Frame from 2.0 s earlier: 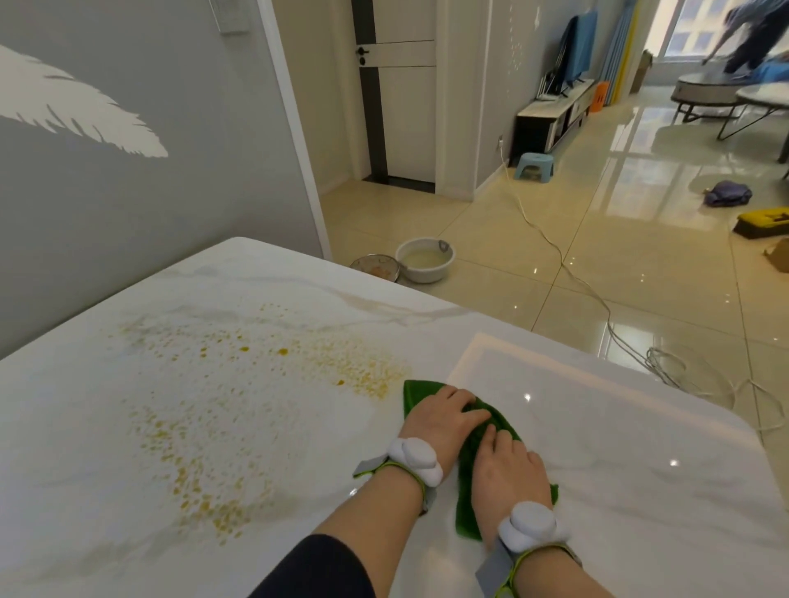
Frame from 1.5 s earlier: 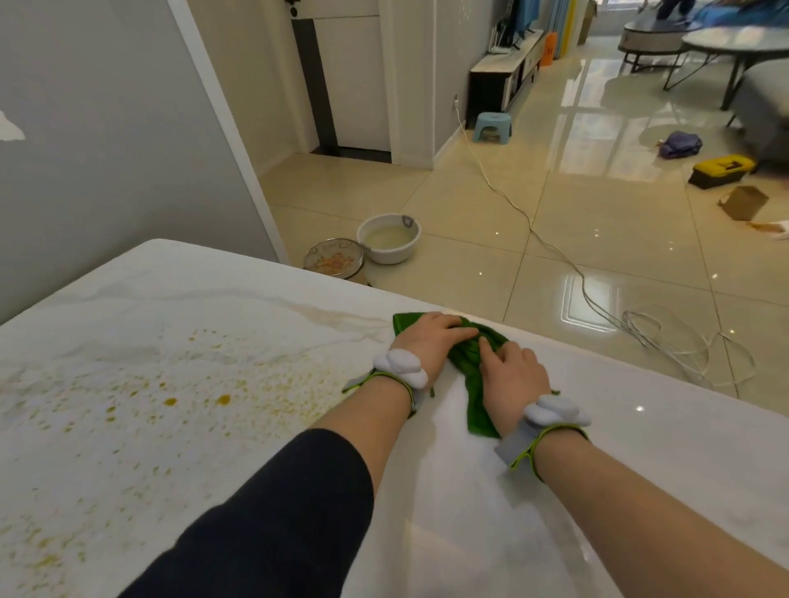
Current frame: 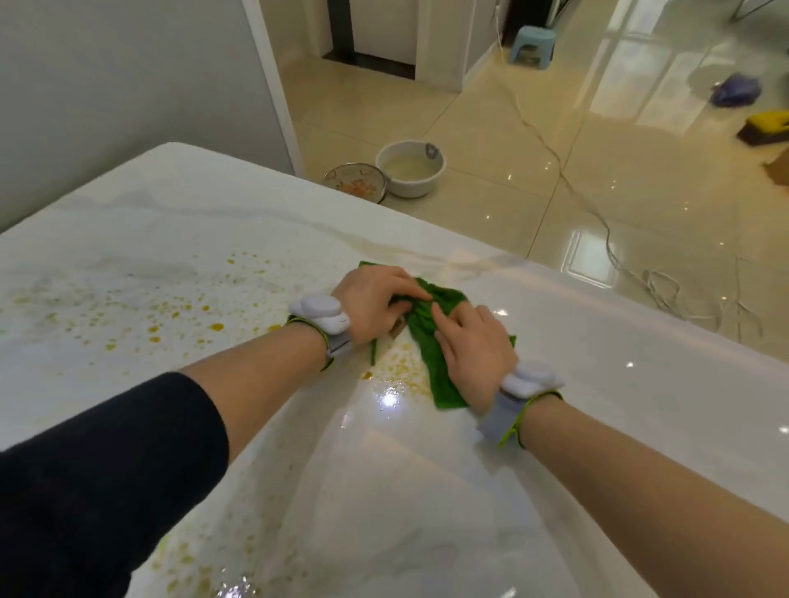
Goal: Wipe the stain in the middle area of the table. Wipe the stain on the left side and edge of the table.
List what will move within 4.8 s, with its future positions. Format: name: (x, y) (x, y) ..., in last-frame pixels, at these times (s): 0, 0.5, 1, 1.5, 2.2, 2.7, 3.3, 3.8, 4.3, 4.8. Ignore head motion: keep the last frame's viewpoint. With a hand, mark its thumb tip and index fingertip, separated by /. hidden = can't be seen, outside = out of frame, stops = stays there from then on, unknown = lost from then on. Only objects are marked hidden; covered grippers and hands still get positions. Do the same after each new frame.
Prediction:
green cleaning cloth: (427, 321) (412, 343) (393, 366) (376, 403) (357, 415) (333, 462) (304, 525) (263, 553) (221, 589) outside
left hand: (409, 303)/(427, 295) (394, 327)/(414, 317) (376, 350)/(394, 341) (354, 387)/(373, 376) (340, 397)/(357, 384) (313, 448)/(331, 432) (281, 511)/(301, 490) (237, 538)/(260, 516) (193, 579)/(217, 555) outside
right hand: (440, 329)/(438, 308) (426, 354)/(424, 330) (412, 393)/(407, 357) (393, 425)/(388, 389) (376, 426)/(370, 394) (356, 476)/(349, 437) (335, 536)/(322, 491) (293, 574)/(283, 523) outside/(248, 546) outside/(209, 590)

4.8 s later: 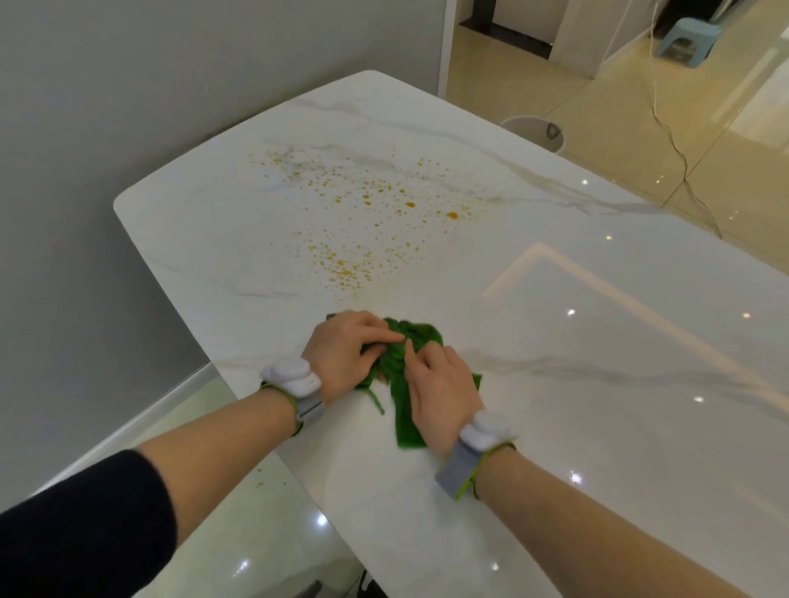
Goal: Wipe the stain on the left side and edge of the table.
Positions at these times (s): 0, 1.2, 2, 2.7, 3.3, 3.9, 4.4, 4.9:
green cleaning cloth: (397, 360) (338, 390) (304, 357) (262, 381) (247, 347) (291, 284) (315, 260) (346, 250)
left hand: (384, 347)/(400, 337) (321, 381)/(334, 369) (290, 346)/(301, 335) (244, 369)/(258, 357) (230, 329)/(251, 320) (283, 273)/(292, 248) (308, 251)/(321, 234) (340, 238)/(352, 222)
right hand: (414, 375)/(411, 346) (359, 411)/(348, 375) (320, 360)/(319, 337) (285, 398)/(279, 363) (247, 379)/(255, 333) (290, 303)/(306, 275) (317, 279)/(333, 252) (348, 263)/(361, 240)

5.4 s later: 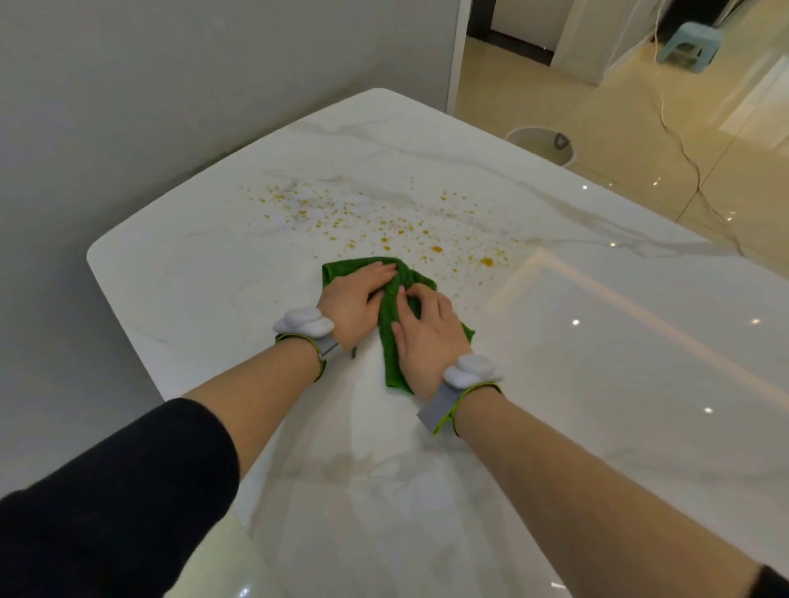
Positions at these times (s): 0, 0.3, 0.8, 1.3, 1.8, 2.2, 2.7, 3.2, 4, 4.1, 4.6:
green cleaning cloth: (391, 306) (391, 328) (427, 302) (447, 293) (473, 278) (477, 270) (490, 248) (506, 228) (535, 206) (542, 213) (570, 189)
left hand: (386, 288)/(397, 267) (386, 313)/(400, 289) (417, 286)/(432, 263) (438, 281)/(453, 262) (463, 263)/(477, 244) (470, 255)/(486, 239) (482, 235)/(499, 222) (500, 215)/(517, 202) (536, 188)/(543, 178) (545, 197)/(549, 186) (571, 176)/(584, 162)
right hand: (399, 321)/(408, 293) (402, 349)/(408, 317) (440, 319)/(442, 293) (464, 313)/(460, 290) (492, 292)/(486, 272) (488, 293)/(491, 266) (504, 262)/(501, 245) (522, 237)/(519, 224) (543, 214)/(546, 205) (544, 228)/(554, 217) (570, 195)/(587, 189)

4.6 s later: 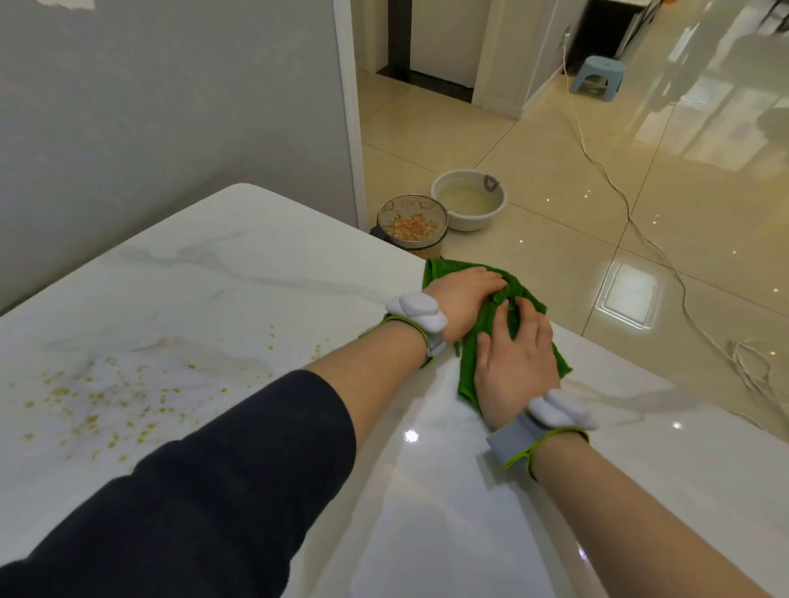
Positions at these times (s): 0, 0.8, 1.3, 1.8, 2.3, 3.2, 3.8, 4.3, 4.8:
green cleaning cloth: (488, 314) (389, 266) (351, 283) (326, 306) (287, 343) (236, 377) (176, 448) (117, 483) (27, 565)
left hand: (487, 298)/(501, 274) (372, 258)/(384, 240) (335, 276)/(347, 259) (305, 302)/(319, 285) (266, 338)/(280, 319) (210, 374)/(228, 355) (148, 451)/(169, 423) (87, 492)/(106, 457) outside/(7, 536)
right hand: (487, 332)/(509, 313) (397, 273)/(409, 263) (361, 293)/(369, 276) (336, 319)/(342, 295) (297, 355)/(306, 328) (249, 395)/(263, 372) (187, 467)/(207, 425) (125, 505)/(153, 455) (39, 585)/(76, 524)

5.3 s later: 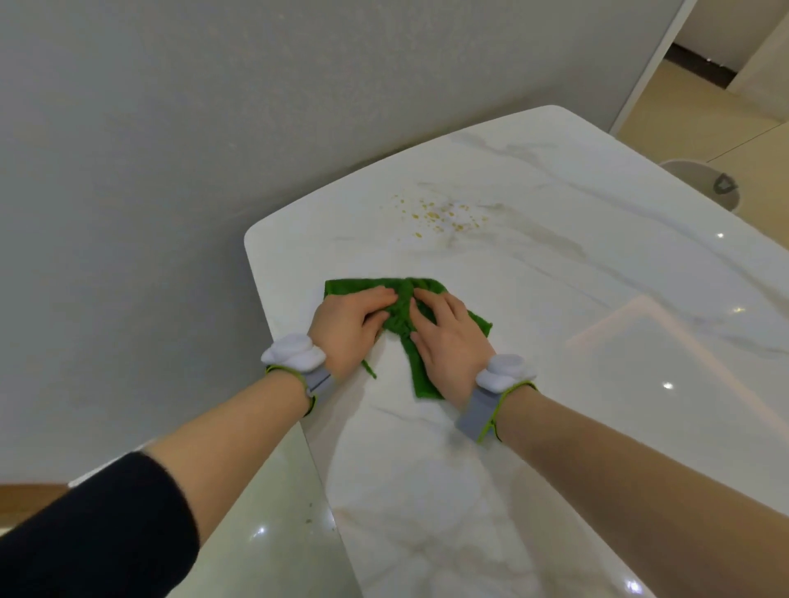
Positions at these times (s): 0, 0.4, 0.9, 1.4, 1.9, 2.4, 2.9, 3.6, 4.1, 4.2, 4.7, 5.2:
green cleaning cloth: (401, 317) (382, 311) (312, 315) (285, 265) (301, 255) (337, 245) (366, 225) (410, 199) (429, 193) (429, 200) (456, 192) (479, 184)
left hand: (386, 313)/(396, 294) (368, 313)/(373, 292) (286, 305)/(301, 296) (263, 256)/(278, 229) (293, 244)/(302, 223) (339, 228)/(346, 213) (365, 210)/(374, 194) (409, 181)/(416, 166) (430, 176)/(438, 163) (433, 183)/(441, 170) (458, 174)/(466, 161) (478, 163)/(485, 153)
right hand: (416, 331)/(419, 310) (394, 322)/(396, 302) (316, 346)/(316, 313) (280, 299)/(288, 269) (300, 288)/(306, 262) (334, 272)/(340, 259) (367, 252)/(371, 233) (407, 221)/(415, 210) (429, 211)/(436, 200) (427, 220)/(435, 210) (452, 214)/(461, 211) (479, 198)/(481, 193)

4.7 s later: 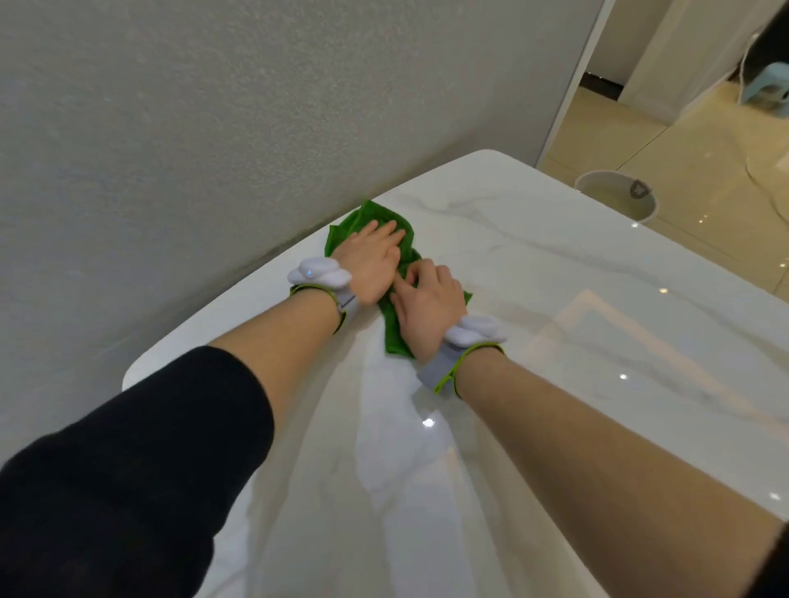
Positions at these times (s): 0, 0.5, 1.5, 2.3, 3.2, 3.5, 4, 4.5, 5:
green cleaning cloth: (397, 269) (422, 254) (421, 253) (425, 217) (520, 186) (557, 202) (528, 193) (439, 213) (428, 286)
left hand: (395, 247)/(402, 228) (418, 231)/(422, 215) (416, 235)/(416, 213) (420, 196)/(426, 178) (528, 164)/(536, 159) (562, 176)/(555, 181) (514, 187)/(511, 189) (442, 216)/(418, 227) (426, 291)/(407, 286)
right hand: (397, 298)/(407, 292) (426, 274)/(427, 264) (431, 276)/(430, 249) (424, 231)/(424, 219) (516, 210)/(524, 210) (565, 214)/(563, 201) (546, 187)/(543, 177) (443, 227)/(441, 201) (435, 305)/(434, 278)

